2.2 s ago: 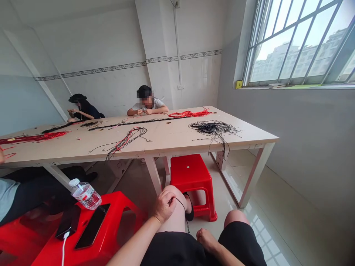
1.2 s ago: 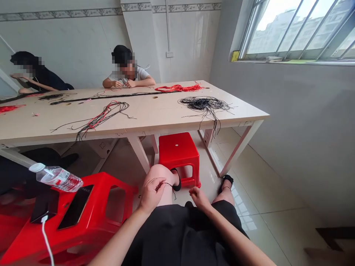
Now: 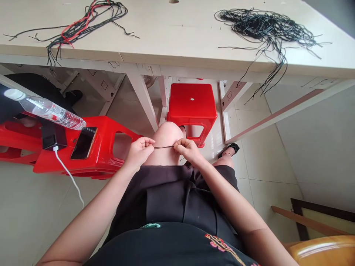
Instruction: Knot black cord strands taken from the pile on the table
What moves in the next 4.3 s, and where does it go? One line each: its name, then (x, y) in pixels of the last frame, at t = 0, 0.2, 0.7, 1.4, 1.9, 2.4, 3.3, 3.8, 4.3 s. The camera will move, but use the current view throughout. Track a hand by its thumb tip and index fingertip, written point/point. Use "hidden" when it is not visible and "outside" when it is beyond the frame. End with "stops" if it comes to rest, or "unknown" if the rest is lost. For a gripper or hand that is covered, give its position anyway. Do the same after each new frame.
black cord strand: (164, 147) (162, 147) (155, 153) (157, 148) (160, 142) (157, 142) (159, 143) (165, 29) (169, 25)
left hand: (154, 148)/(154, 143) (157, 149)/(155, 146) (151, 151)/(152, 146) (142, 141)/(146, 140) (148, 143)/(151, 137) (138, 145)/(140, 135) (145, 140)/(146, 127) (151, 30)/(151, 20) (155, 23)/(153, 9)
right hand: (175, 146)/(175, 149) (171, 151)/(170, 149) (161, 151)/(163, 155) (168, 145)/(171, 149) (171, 140)/(174, 143) (173, 140)/(177, 145) (172, 140)/(173, 139) (179, 33)/(185, 42) (183, 24)/(184, 27)

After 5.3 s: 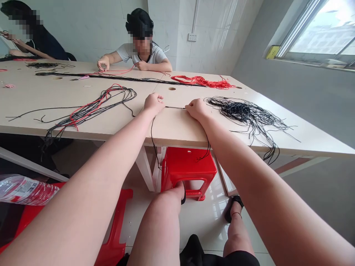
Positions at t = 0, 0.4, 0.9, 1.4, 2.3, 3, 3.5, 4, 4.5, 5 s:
black cord strand: (175, 108) (174, 110) outside outside outside outside (184, 251) (183, 257) (179, 260) (174, 265)
left hand: (163, 107)/(163, 101) (164, 110)/(164, 104) outside/(205, 245) outside outside outside outside/(165, 260) (170, 264)/(164, 256) (170, 265)/(162, 258) outside/(162, 265)
right hand: (188, 108)/(189, 110) (185, 107)/(186, 113) outside outside outside outside (213, 206)/(210, 206) outside outside outside/(169, 264)

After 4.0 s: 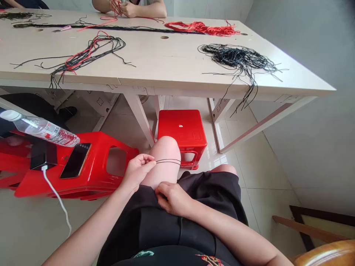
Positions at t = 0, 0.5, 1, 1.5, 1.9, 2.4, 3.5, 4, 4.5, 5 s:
black cord strand: (166, 160) (164, 162) (161, 164) (162, 171) (164, 168) (159, 167) (161, 152) stops
left hand: (157, 162)/(154, 160) (157, 162)/(153, 161) (157, 163)/(152, 163) (158, 172)/(154, 171) (156, 168)/(152, 167) (157, 168)/(152, 166) (156, 154)/(151, 151) (155, 151)/(149, 148) stops
right hand: (161, 195)/(157, 196) (153, 190)/(155, 166) (158, 181)/(158, 166) (161, 180)/(168, 169) (172, 175)/(171, 171) (163, 160)/(173, 145) (167, 128)/(172, 123) (163, 125)/(166, 125) (163, 122)/(164, 130) (163, 124)/(164, 134)

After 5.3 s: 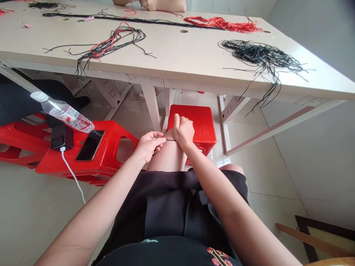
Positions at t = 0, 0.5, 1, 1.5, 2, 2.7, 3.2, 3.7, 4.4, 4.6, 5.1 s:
left hand: (167, 140)/(162, 135) (168, 141)/(164, 136) (167, 144)/(165, 138) (166, 142)/(167, 138) (165, 140)/(165, 137) (164, 140)/(168, 133) (166, 144)/(167, 142) (166, 139)/(169, 133) (166, 140)/(167, 135) (165, 139)/(167, 134) (165, 143)/(166, 141)

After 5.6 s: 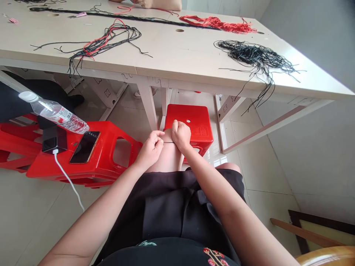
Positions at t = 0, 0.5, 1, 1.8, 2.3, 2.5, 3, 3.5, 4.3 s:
black cord strand: (169, 142) (169, 143) (169, 142) (169, 141) (170, 143) (173, 143) (176, 143) (180, 143) (183, 147)
left hand: (162, 141)/(164, 135) (165, 146)/(165, 145) (163, 141)/(163, 134) (163, 139)/(165, 137) (172, 145)/(173, 138) (173, 145)/(176, 138) (172, 142)/(180, 135) (175, 142)/(167, 136) (181, 149)/(174, 142)
right hand: (177, 121)/(177, 131) (177, 121)/(177, 131) (177, 121)/(176, 131) (177, 121)/(177, 131) (177, 121)/(177, 131) (177, 121)/(177, 131) (177, 121)/(178, 131) (179, 145)/(175, 149) (181, 149)/(181, 154)

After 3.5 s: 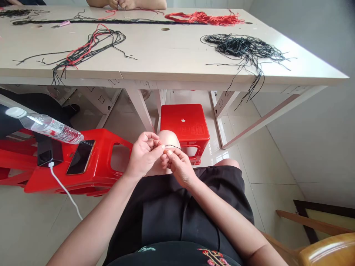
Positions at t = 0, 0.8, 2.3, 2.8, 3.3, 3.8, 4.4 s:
black cord strand: (172, 146) (174, 150) (177, 153) (179, 165) (177, 156) (173, 152) (176, 152)
left hand: (166, 146)/(157, 141) (172, 153)/(166, 145) (173, 152)/(163, 149) (183, 166)/(172, 162) (178, 158)/(167, 151) (173, 153)/(164, 150) (176, 155)/(167, 152)
right hand: (171, 149)/(168, 153) (173, 153)/(174, 158) (229, 156)/(228, 147) (182, 163)/(173, 162) (182, 165)/(182, 157) (175, 160)/(176, 161) (176, 160)/(175, 164)

